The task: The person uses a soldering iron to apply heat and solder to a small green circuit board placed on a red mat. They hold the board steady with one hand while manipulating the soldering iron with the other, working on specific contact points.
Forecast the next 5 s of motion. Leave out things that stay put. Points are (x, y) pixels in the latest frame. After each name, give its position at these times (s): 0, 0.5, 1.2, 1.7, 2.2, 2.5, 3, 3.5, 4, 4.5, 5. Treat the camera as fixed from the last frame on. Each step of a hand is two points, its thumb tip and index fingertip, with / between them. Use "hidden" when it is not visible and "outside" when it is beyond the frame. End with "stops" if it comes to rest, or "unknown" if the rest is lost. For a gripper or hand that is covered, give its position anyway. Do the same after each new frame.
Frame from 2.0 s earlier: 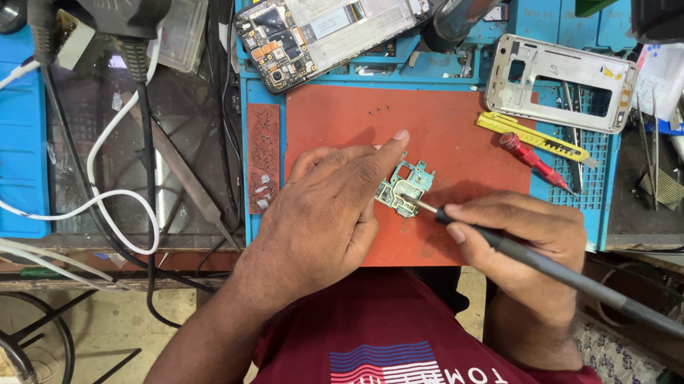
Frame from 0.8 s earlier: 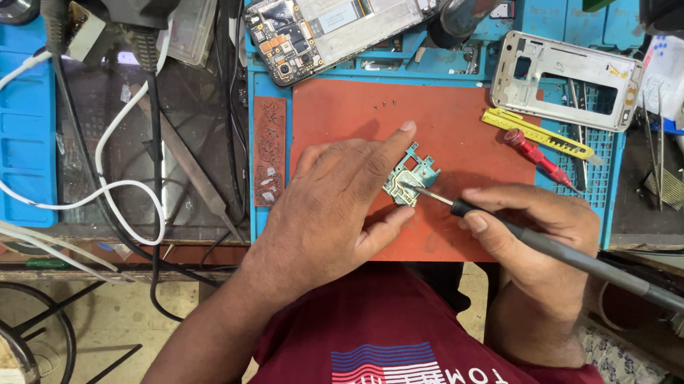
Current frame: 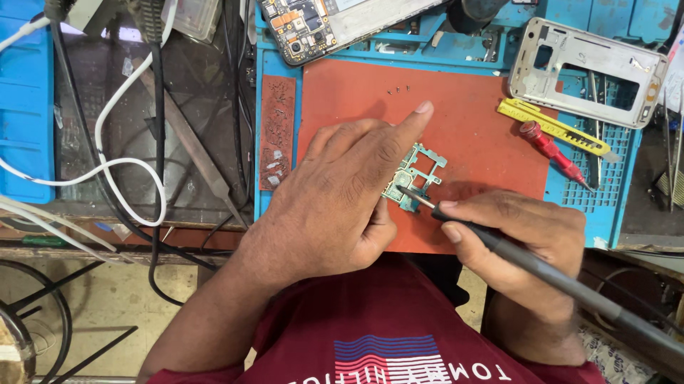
black soldering iron: (522, 257) (520, 253) (527, 253) (524, 251) (517, 252) (511, 254) (505, 254) (512, 250) stops
right hand: (448, 227)/(455, 202) (443, 224)/(446, 196) (450, 220)/(455, 195) (449, 220)/(455, 195) (443, 230)/(448, 203) (441, 232)/(444, 206) (435, 235)/(439, 207) (440, 227)/(443, 201) (438, 228)/(445, 203) (436, 226)/(442, 202) (440, 222)/(446, 199)

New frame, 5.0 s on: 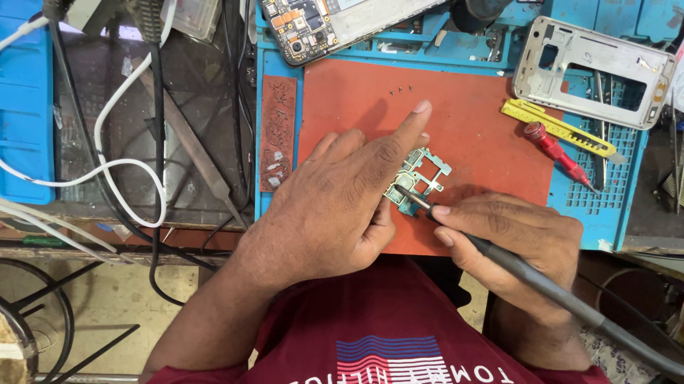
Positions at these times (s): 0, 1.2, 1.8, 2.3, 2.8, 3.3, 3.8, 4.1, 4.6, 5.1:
small green circuit board: (416, 179) (420, 181) (432, 202) (463, 222) (446, 198) (425, 174) (417, 176) (415, 178) (411, 177) (417, 176)
black soldering iron: (512, 262) (517, 263) (617, 268) (627, 302) (567, 261) (536, 227) (533, 222) stops
left hand: (378, 207)/(418, 105) (383, 208)/(426, 105) (413, 242)/(443, 129) (440, 259)/(464, 146) (412, 227)/(422, 113) (388, 203)/(406, 90) (392, 206)/(401, 93) (397, 209)/(398, 96) (394, 210)/(391, 92) (397, 211)/(395, 89)
right hand: (441, 232)/(448, 208) (440, 236)/(447, 219) (561, 231)/(538, 219) (553, 251)/(535, 229) (481, 225)/(486, 196) (462, 210)/(464, 178) (458, 209)/(460, 176) (453, 209)/(452, 177) stops

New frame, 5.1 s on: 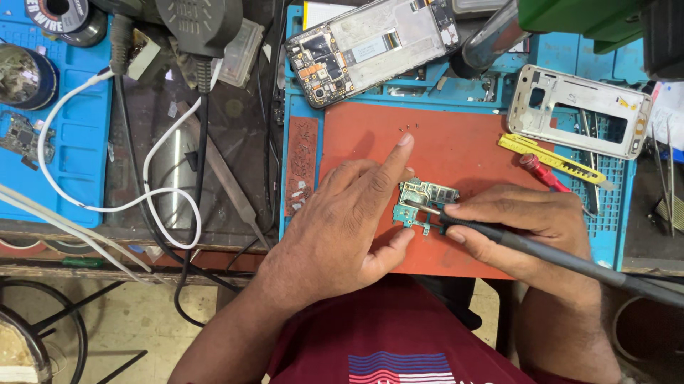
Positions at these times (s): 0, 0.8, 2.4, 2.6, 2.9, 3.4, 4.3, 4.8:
small green circuit board: (425, 206) (445, 210) (489, 366) (489, 366) (489, 366) (489, 366) (473, 284) (473, 291)
black soldering iron: (531, 246) (545, 253) hidden hidden hidden (584, 326) (549, 305) (561, 296)
left hand: (408, 237)/(404, 134) (422, 242)/(421, 141) outside/(529, 245) outside/(525, 225) outside/(595, 257) (432, 292)/(424, 209) (423, 274)/(422, 190) (428, 274)/(424, 192)
right hand: (459, 234)/(457, 203) (471, 242)/(467, 209) outside outside outside (543, 291)/(526, 261) (477, 279)/(475, 251) (481, 272)/(480, 245)

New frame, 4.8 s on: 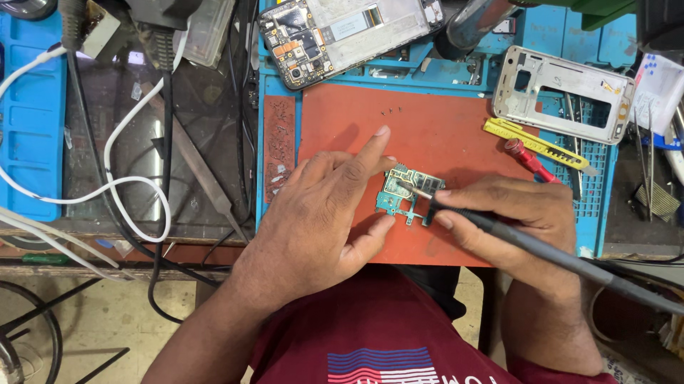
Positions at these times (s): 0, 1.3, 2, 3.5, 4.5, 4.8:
small green circuit board: (410, 194) (411, 207) (453, 199) (462, 221) (435, 188) (426, 172)
black soldering iron: (524, 240) (578, 203) outside outside (593, 255) (582, 239)
left hand: (389, 224)/(379, 126) (384, 222)/(380, 128) (362, 214)/(364, 123) (422, 250)/(395, 134) (384, 230)/(366, 121) (377, 227)/(359, 118)
right hand: (445, 222)/(444, 194) (533, 179)/(507, 187) outside (660, 28)/(671, 22) (571, 247)/(565, 225) (565, 227)/(546, 217)

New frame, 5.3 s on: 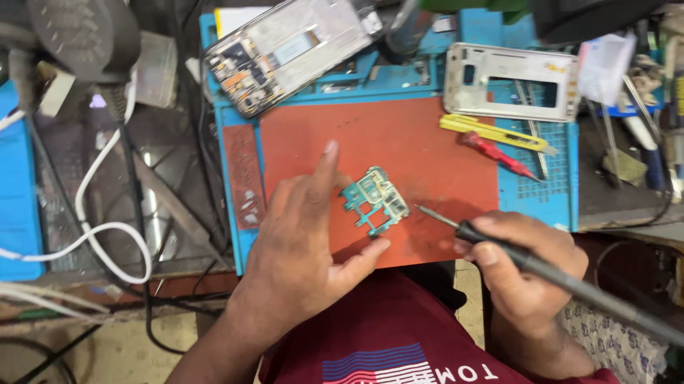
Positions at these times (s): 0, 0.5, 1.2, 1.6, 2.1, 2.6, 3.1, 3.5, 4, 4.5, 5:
black soldering iron: (537, 266) (455, 266) (454, 260) (451, 261) (452, 258) (452, 256) (488, 246) (497, 230) stops
left hand: (378, 246)/(327, 144) (381, 242)/(330, 140) (381, 240)/(330, 140) (380, 239)/(329, 139) (380, 239)/(332, 139) (382, 240)/(333, 140) (372, 237)/(334, 141) (342, 236)/(340, 144) stops
right hand: (478, 243)/(479, 223) (408, 228)/(411, 205) (408, 225)/(413, 203) (405, 226)/(409, 202) (400, 225)/(406, 201) (400, 226)/(404, 199) (428, 226)/(429, 198) (437, 217)/(434, 193) (430, 217)/(426, 193) stops

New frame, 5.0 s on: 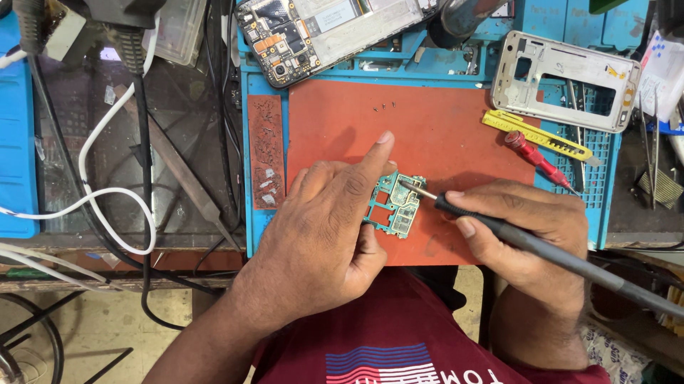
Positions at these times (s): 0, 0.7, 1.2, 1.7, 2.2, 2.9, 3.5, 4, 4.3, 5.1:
black soldering iron: (528, 243) (527, 244) (527, 243) (528, 244) (529, 240) (530, 237) (529, 236) (532, 236) (530, 241) (553, 228)
left hand: (363, 232)/(380, 134) (364, 232)/(381, 135) (363, 232)/(381, 135) (364, 233)/(382, 136) (364, 233)/(382, 137) (364, 232)/(384, 138) (364, 233)/(382, 137) (364, 233)/(382, 136) (364, 233)/(382, 136) (385, 239)/(382, 138)
right hand: (461, 219)/(458, 192) (460, 220)/(460, 190) (459, 222)/(457, 195) (462, 220)/(460, 194) (465, 222)/(461, 196) (465, 217)/(461, 190) (464, 219)/(461, 192) (466, 221)/(463, 194) (466, 221)/(463, 196) (505, 204)/(491, 191)

